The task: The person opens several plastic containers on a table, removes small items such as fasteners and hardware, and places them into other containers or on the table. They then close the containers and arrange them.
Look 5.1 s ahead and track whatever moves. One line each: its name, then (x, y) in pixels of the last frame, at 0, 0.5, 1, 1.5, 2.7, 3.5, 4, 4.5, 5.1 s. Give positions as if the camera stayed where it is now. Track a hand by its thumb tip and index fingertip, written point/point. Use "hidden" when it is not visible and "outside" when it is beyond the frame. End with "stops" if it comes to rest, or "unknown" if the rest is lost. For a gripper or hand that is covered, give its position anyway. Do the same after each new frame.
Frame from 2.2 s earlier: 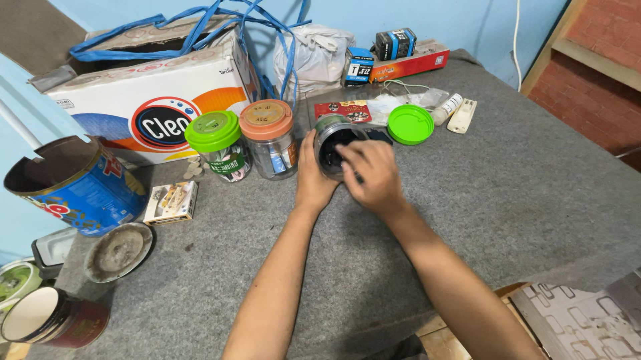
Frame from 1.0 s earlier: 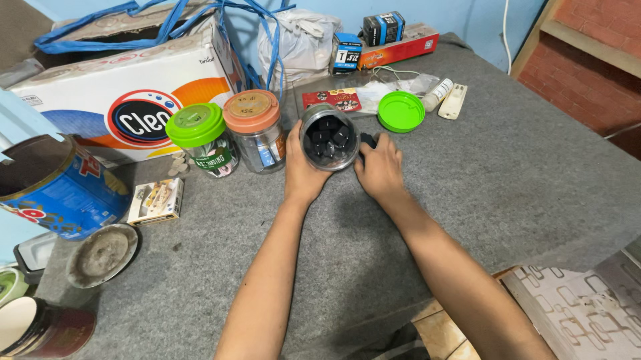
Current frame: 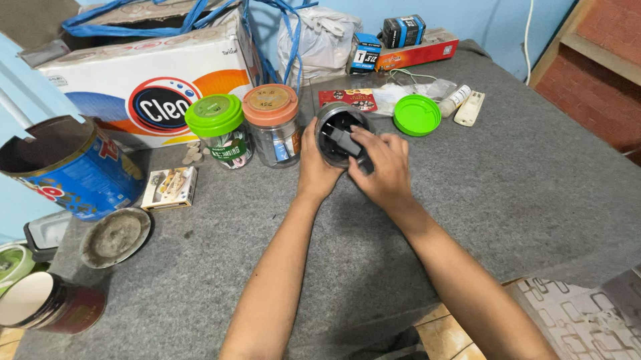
clear jar of black parts: (342, 137) (349, 138) (358, 127) (361, 128) (361, 121) (359, 123) (358, 124) stops
large green lid: (417, 115) (417, 115) (417, 115) (417, 115) (405, 132) (399, 102) (376, 94) (368, 92) (363, 92)
left hand: (351, 160)/(314, 116) (361, 166)/(312, 119) (357, 164)/(326, 126) (359, 167)/(330, 127) (375, 147)/(334, 105) (373, 146)/(330, 106) (373, 145)/(330, 106) (373, 146)/(329, 106) (372, 144)/(323, 100)
right hand: (352, 161)/(354, 135) (403, 138)/(405, 124) (359, 165)/(389, 121) (366, 159)/(386, 131) (391, 147)/(415, 116) (389, 134)/(404, 91) (387, 130)/(390, 104) (381, 131)/(383, 101) (372, 136)/(384, 94)

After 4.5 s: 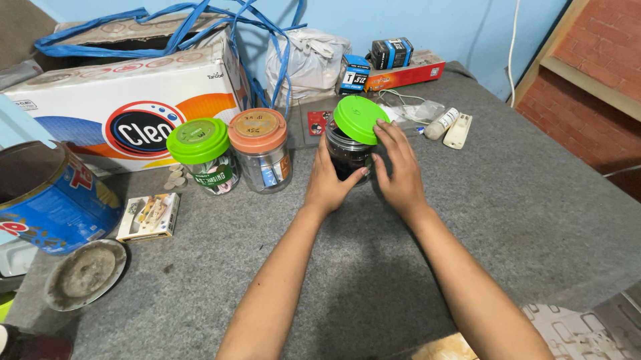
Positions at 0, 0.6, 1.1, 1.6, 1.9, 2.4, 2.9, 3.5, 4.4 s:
clear jar of black parts: (350, 151) (350, 154) (351, 157) (351, 157) (351, 158) (352, 158) (351, 158) (351, 158) (371, 150)
large green lid: (362, 119) (356, 118) (355, 121) (356, 120) (357, 121) (358, 122) (357, 121) (357, 121) (376, 116)
left hand: (366, 171)/(320, 130) (365, 170)/(314, 125) (364, 176)/(327, 124) (368, 177)/(321, 121) (365, 178)/(324, 121) (364, 176)/(327, 122) (365, 177)/(324, 123) (363, 177)/(324, 124) (367, 191)/(341, 133)
right hand: (375, 157)/(376, 128) (366, 163)/(378, 120) (376, 155)/(388, 117) (370, 157)/(384, 120) (366, 161)/(382, 121) (367, 161)/(383, 122) (367, 162)/(383, 122) (363, 165)/(387, 119) (362, 168)/(419, 127)

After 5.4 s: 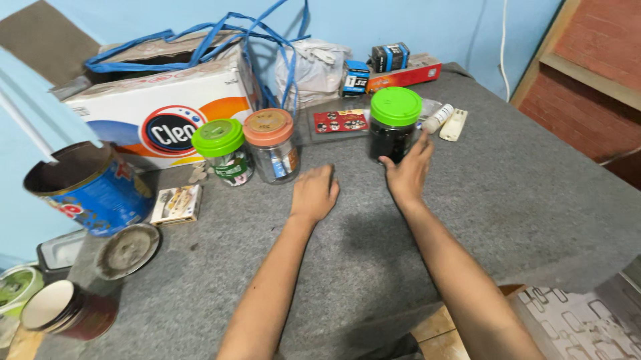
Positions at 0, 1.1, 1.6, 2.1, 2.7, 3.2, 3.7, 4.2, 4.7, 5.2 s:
clear jar of black parts: (391, 135) (406, 131) stops
large green lid: (396, 104) (413, 100) stops
clear jar with orange lid: (272, 146) (288, 142) (313, 139) (338, 136) (335, 136) (357, 134) (365, 127) (369, 129) (369, 129) (377, 126)
left hand: (336, 181)/(330, 174) (293, 174)/(263, 158) (312, 188)/(286, 158) (328, 190)/(312, 167) (333, 177)/(312, 153) (346, 175)/(333, 148) (347, 176)/(340, 144) (350, 180)/(339, 146) (364, 186)/(346, 144) (362, 186)/(349, 150)
right hand: (380, 157)/(430, 128) (316, 189)/(321, 162) (324, 187)/(336, 155) (339, 177)/(364, 150) (357, 169)/(367, 150) (364, 157)/(388, 140) (346, 172)/(346, 160) (362, 162)/(370, 166) (390, 162)/(397, 143) (359, 162)/(360, 156)

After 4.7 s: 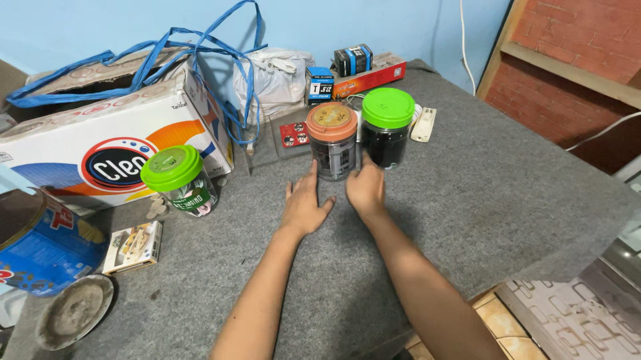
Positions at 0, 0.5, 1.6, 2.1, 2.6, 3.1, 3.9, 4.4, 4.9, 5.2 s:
small clear jar with green label: (188, 193) (188, 193) (189, 192) (207, 198) (209, 198) (209, 199) (211, 199) (211, 198) stops
small green lid with brown patch: (171, 167) (171, 167) (174, 165) (199, 168) (201, 176) (199, 182) (202, 183) (204, 183) stops
left hand: (334, 201)/(310, 160) (332, 202)/(315, 165) (207, 199)/(141, 197) (219, 205)/(166, 190) (221, 210)/(169, 182) (222, 211)/(171, 182) (223, 210)/(174, 180) (223, 212)/(175, 181) (226, 212)/(178, 179) (223, 213)/(180, 178)
right hand: (358, 172)/(364, 152) (326, 177)/(327, 170) (289, 220)/(286, 195) (207, 206)/(221, 148) (188, 211)/(200, 140) (203, 216)/(172, 144) (206, 218)/(174, 152) (210, 216)/(176, 153) (196, 212)/(192, 144) (204, 214)/(176, 150)

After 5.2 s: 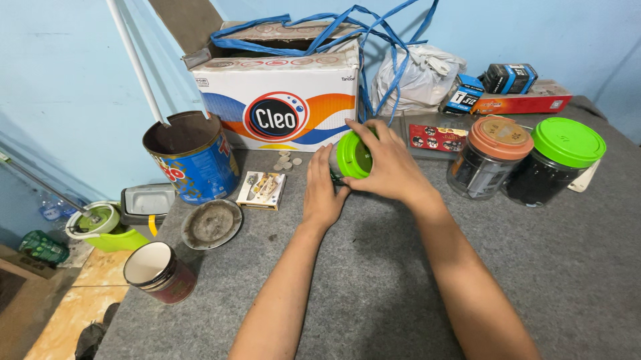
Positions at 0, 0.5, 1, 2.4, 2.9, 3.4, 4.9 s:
small green lid with brown patch: (358, 155) (359, 152) (390, 140) (384, 136) stops
clear plastic tube: hidden hidden hidden hidden hidden (358, 164) (372, 176)
left hand: (348, 189)/(329, 144) (354, 185)/(321, 145) (350, 181)/(312, 144) (350, 183)/(314, 145) (349, 187)/(318, 146) (351, 189)/(324, 147) (345, 181)/(309, 147)
right hand: (346, 185)/(348, 119) (357, 186)/(344, 133) (376, 159)/(399, 113) (368, 181)/(372, 168) (377, 165)/(380, 154) (358, 175)/(353, 152) (364, 181)/(367, 165)

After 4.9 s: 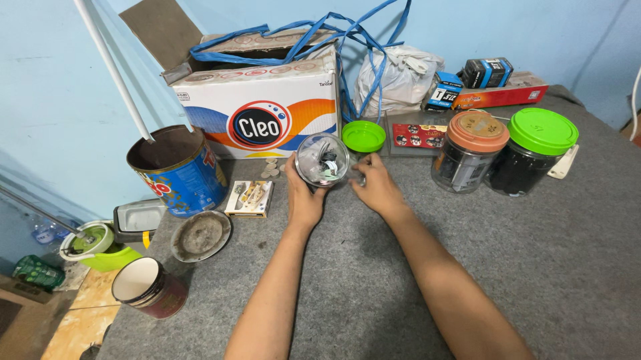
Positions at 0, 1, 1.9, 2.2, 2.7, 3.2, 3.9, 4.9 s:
translucent plastic tube packet: hidden (320, 165) (334, 159) (365, 124) (366, 161) (353, 163) stops
thin clear plastic tube: hidden hidden hidden hidden hidden hidden (329, 168) (346, 179)
right hand: (350, 182)/(352, 166) (329, 176)/(326, 171) (338, 163)/(336, 150) (378, 125)/(378, 113) (363, 162)/(363, 155) (354, 167)/(362, 160) (339, 171)/(334, 160) (349, 186)/(352, 179)

